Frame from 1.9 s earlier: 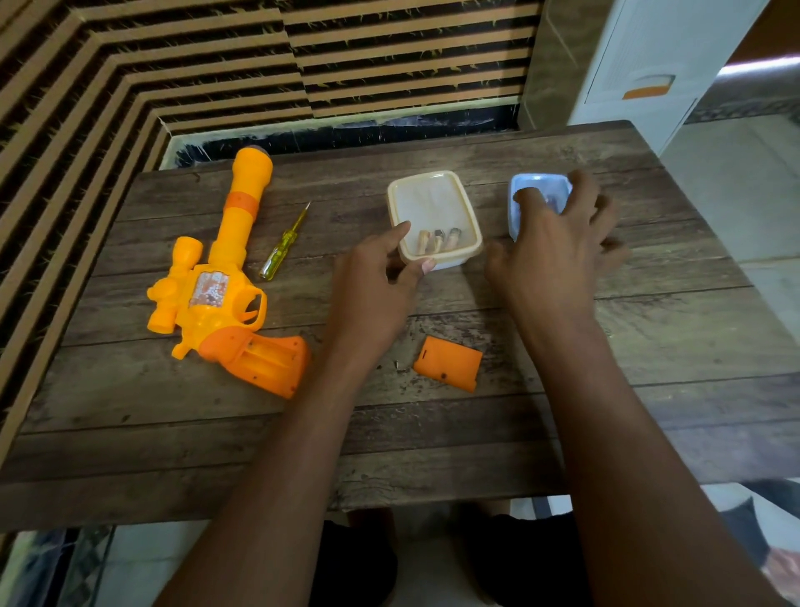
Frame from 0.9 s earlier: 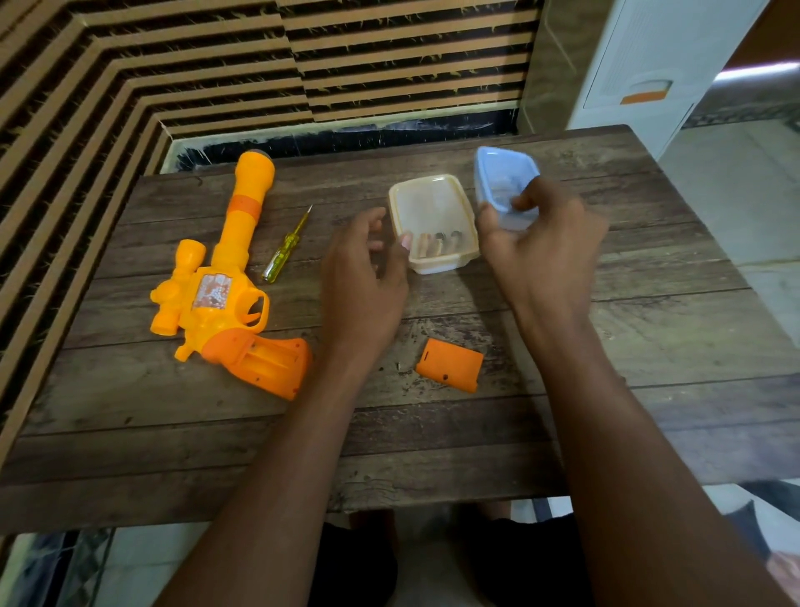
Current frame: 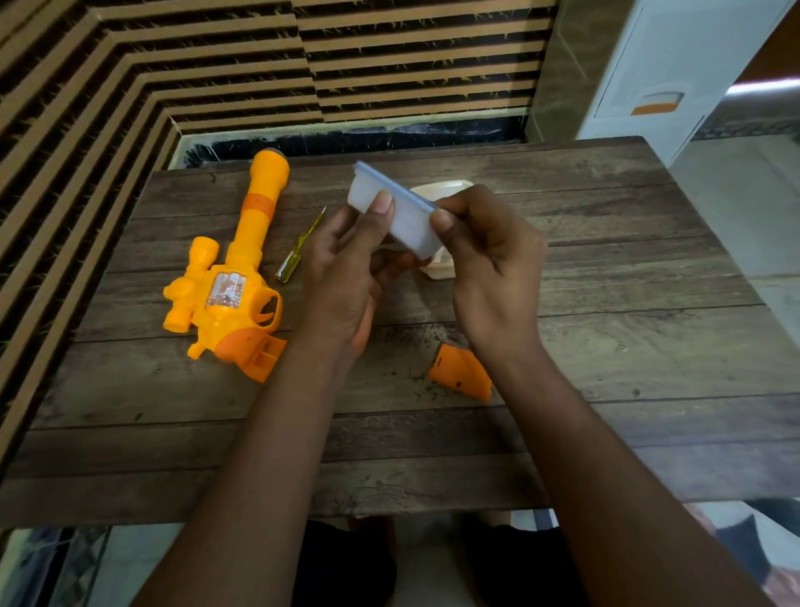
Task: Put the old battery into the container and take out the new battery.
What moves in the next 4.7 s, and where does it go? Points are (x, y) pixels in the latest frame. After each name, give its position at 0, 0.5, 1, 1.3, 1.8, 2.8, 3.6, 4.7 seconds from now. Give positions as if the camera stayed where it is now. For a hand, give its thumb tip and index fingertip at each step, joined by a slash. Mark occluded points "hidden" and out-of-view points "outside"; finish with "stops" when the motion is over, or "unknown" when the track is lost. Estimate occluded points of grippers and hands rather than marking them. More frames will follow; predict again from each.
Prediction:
small white plastic container: (394, 215) (386, 220) (395, 214) (394, 214) (366, 233) (389, 236) (533, 242) (533, 297)
blue plastic lid: (399, 189) (393, 200) (398, 188) (396, 189) (453, 181) (523, 219) (531, 218) (531, 218)
AA battery: hidden hidden hidden hidden (392, 237) (405, 235) hidden (673, 232)
AA battery: hidden hidden hidden hidden (361, 239) (382, 238) hidden (656, 259)
left hand: (382, 202)/(392, 198) (362, 194)/(371, 198) (372, 197)/(391, 198) (363, 198)/(384, 201) (339, 215)/(381, 214) (358, 212)/(403, 215) (542, 202)/(537, 248) (563, 318)/(530, 232)
right hand: (443, 214)/(433, 225) (443, 236)/(428, 207) (472, 226)/(450, 189) (472, 228)/(450, 190) (522, 194)/(513, 174) (550, 255)/(538, 230) (553, 230)/(513, 215) (669, 211)/(648, 200)

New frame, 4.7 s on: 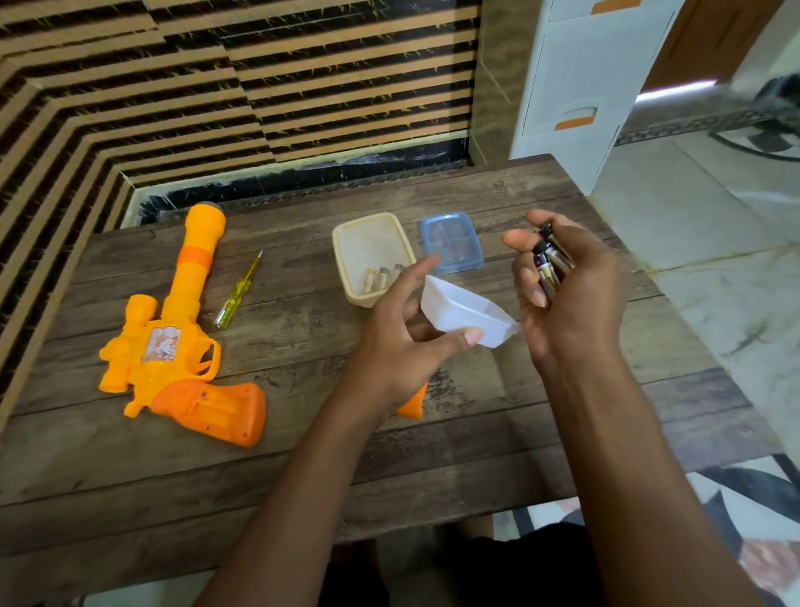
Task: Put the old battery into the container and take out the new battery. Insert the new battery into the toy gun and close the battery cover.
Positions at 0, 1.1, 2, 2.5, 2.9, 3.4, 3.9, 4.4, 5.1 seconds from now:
orange and yellow toy gun: (175, 345) (175, 345) (176, 342) (177, 333) (175, 320) (183, 314) (184, 317) (184, 318) (193, 319)
small white plastic container: (466, 313) (508, 314) stops
AA battery: (555, 247) (376, 272) (257, 319) (226, 359) (228, 365) (231, 374) (237, 353) (225, 359) (237, 365)
AA battery: (546, 272) (394, 319) hidden hidden (275, 370) (288, 362) (301, 355) (313, 348) (310, 324)
left hand: (476, 334)/(440, 258) (297, 319)/(272, 295) (219, 351)/(116, 348) (211, 341)/(120, 352) (199, 320)/(157, 334) (209, 316)/(170, 324) (206, 315)/(179, 308) (204, 314)/(181, 307) (215, 318)/(202, 314)
right hand: (550, 229)/(529, 221) (357, 269)/(354, 284) (255, 327)/(265, 358) (235, 360)/(237, 366) (219, 383)/(228, 382) (220, 375)/(247, 355) (281, 279)/(273, 316) (294, 330)/(298, 318) (289, 293)/(291, 317)

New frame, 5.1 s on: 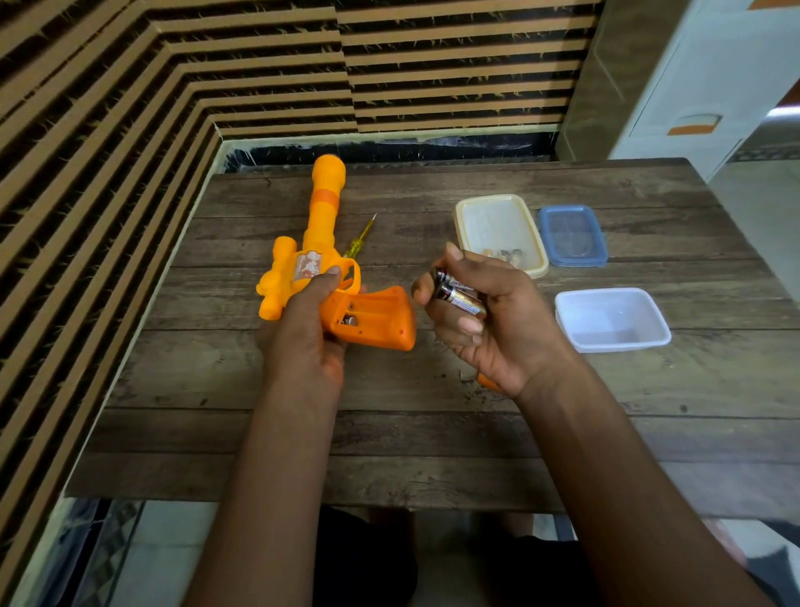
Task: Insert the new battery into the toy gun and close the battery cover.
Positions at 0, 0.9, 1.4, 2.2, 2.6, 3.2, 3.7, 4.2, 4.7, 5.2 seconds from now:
AA battery: (460, 289) (486, 269) (477, 271) (460, 268) (448, 246) (390, 286) (386, 327) (370, 322) (368, 321) (373, 325)
AA battery: (458, 300) (465, 294) (454, 293) hidden hidden (451, 299) (433, 317) hidden hidden hidden
right hand: (445, 255)/(443, 279) (440, 254)/(447, 272) (439, 255)/(438, 269) (427, 262)/(421, 278) (431, 252)/(418, 289) (405, 285)/(387, 272) (390, 321)/(385, 322) (384, 319)/(372, 315) (377, 320)/(422, 329) (383, 312)/(430, 328)

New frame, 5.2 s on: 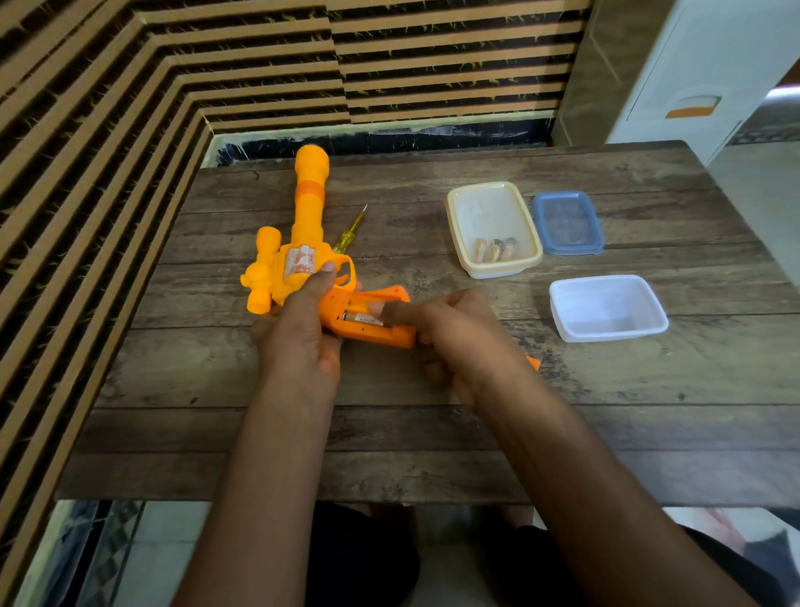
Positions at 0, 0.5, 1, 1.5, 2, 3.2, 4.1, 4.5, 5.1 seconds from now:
orange and yellow toy gun: (309, 262) (307, 265) (310, 264) (310, 264) (311, 265) (319, 265) (322, 264) (327, 263) (336, 266)
AA battery: (365, 319) (365, 319) (367, 319) (368, 319) (369, 321) (374, 328) (374, 329) (380, 332) (389, 336)
AA battery: hidden hidden hidden hidden (435, 289) (385, 305) hidden hidden hidden
left hand: (340, 266)/(320, 260) (339, 268)/(314, 258) (340, 267)/(320, 259) (342, 267)/(319, 260) (343, 268)/(321, 260) (351, 271)/(328, 267) (348, 266)/(324, 260) (352, 268)/(331, 264) (358, 273)/(329, 272)
right hand: (372, 306)/(420, 321) (455, 301)/(434, 304) (442, 290)/(450, 300) (436, 278)/(446, 291) (422, 289)/(428, 283) (387, 291)/(384, 283) (386, 305)/(379, 308) (368, 303)/(373, 302) (381, 313)/(388, 316)

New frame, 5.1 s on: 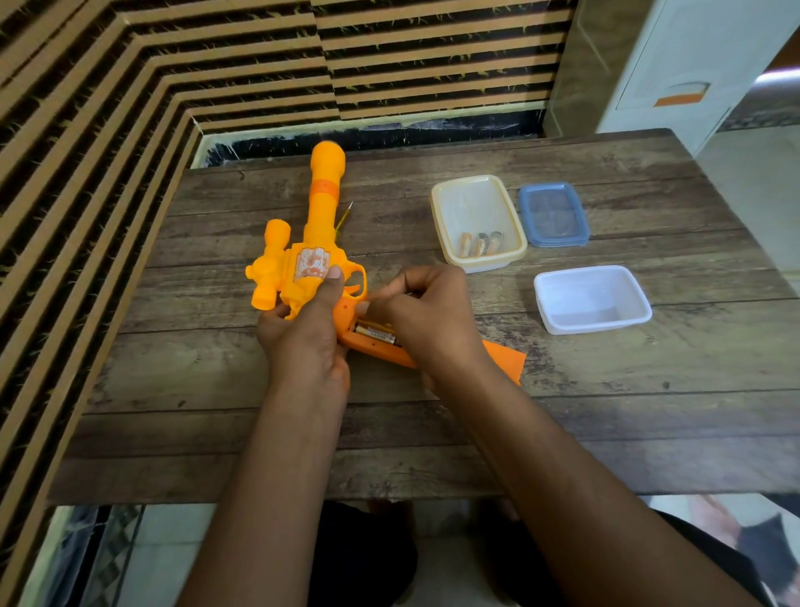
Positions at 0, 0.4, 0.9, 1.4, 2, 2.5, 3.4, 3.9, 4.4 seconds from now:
orange battery cover: (506, 362) (506, 362) (506, 362) (506, 362) (473, 351) (415, 310) (373, 357) (364, 358) (370, 350)
AA battery: (376, 333) (379, 336) (372, 327) (378, 327) (378, 327) (379, 331) (367, 319) (367, 317) hidden
left hand: (342, 270)/(314, 270) (346, 270)/(315, 270) (344, 267)/(314, 265) (350, 268)/(321, 263) (351, 269)/(320, 264) (351, 270)/(322, 265) (344, 265)/(328, 267) (333, 266)/(329, 261) (336, 262)/(327, 259)
right hand: (365, 310)/(373, 313) (374, 310)/(376, 316) (364, 300)/(371, 304) (498, 336)/(476, 325) (469, 348)/(473, 332) (417, 309)/(416, 273) (364, 372)/(377, 333) (358, 375)/(384, 346) (362, 367)/(387, 339)

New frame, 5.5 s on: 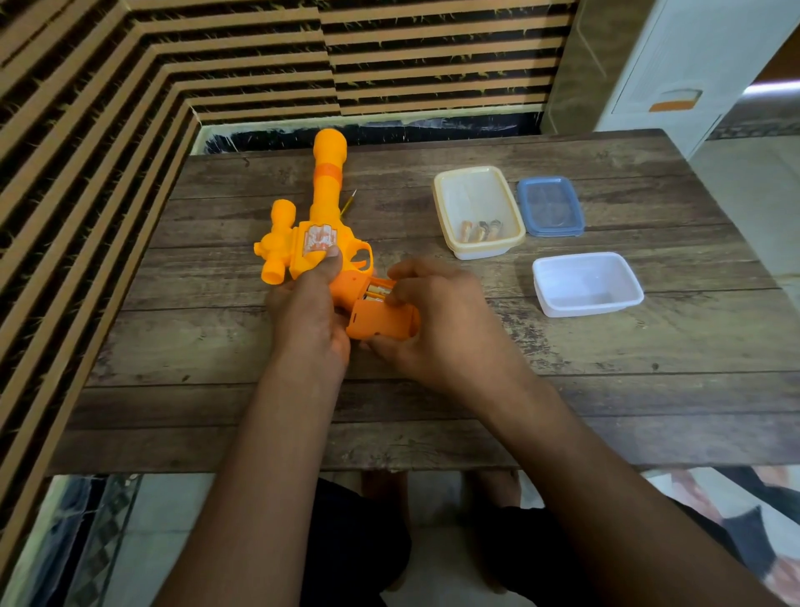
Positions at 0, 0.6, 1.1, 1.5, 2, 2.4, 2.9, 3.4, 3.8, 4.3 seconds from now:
orange battery cover: (380, 320) (384, 313) (391, 306) (388, 309) (392, 308) (386, 304) (387, 308) (399, 312) stops
left hand: (341, 249)/(326, 244) (347, 248)/(329, 242) (345, 251)/(329, 243) (346, 252)/(331, 240) (353, 250)/(334, 237) (352, 251)/(336, 240) (361, 257)/(338, 245) (366, 268)/(338, 247) stops
right hand: (368, 343)/(389, 306) (373, 330)/(399, 307) (385, 323)/(396, 296) (381, 331)/(394, 308) (380, 331)/(403, 317) (388, 320)/(403, 311) (388, 296)/(398, 287) (452, 345)/(440, 333) (447, 340)/(436, 340) (454, 308)/(451, 311)

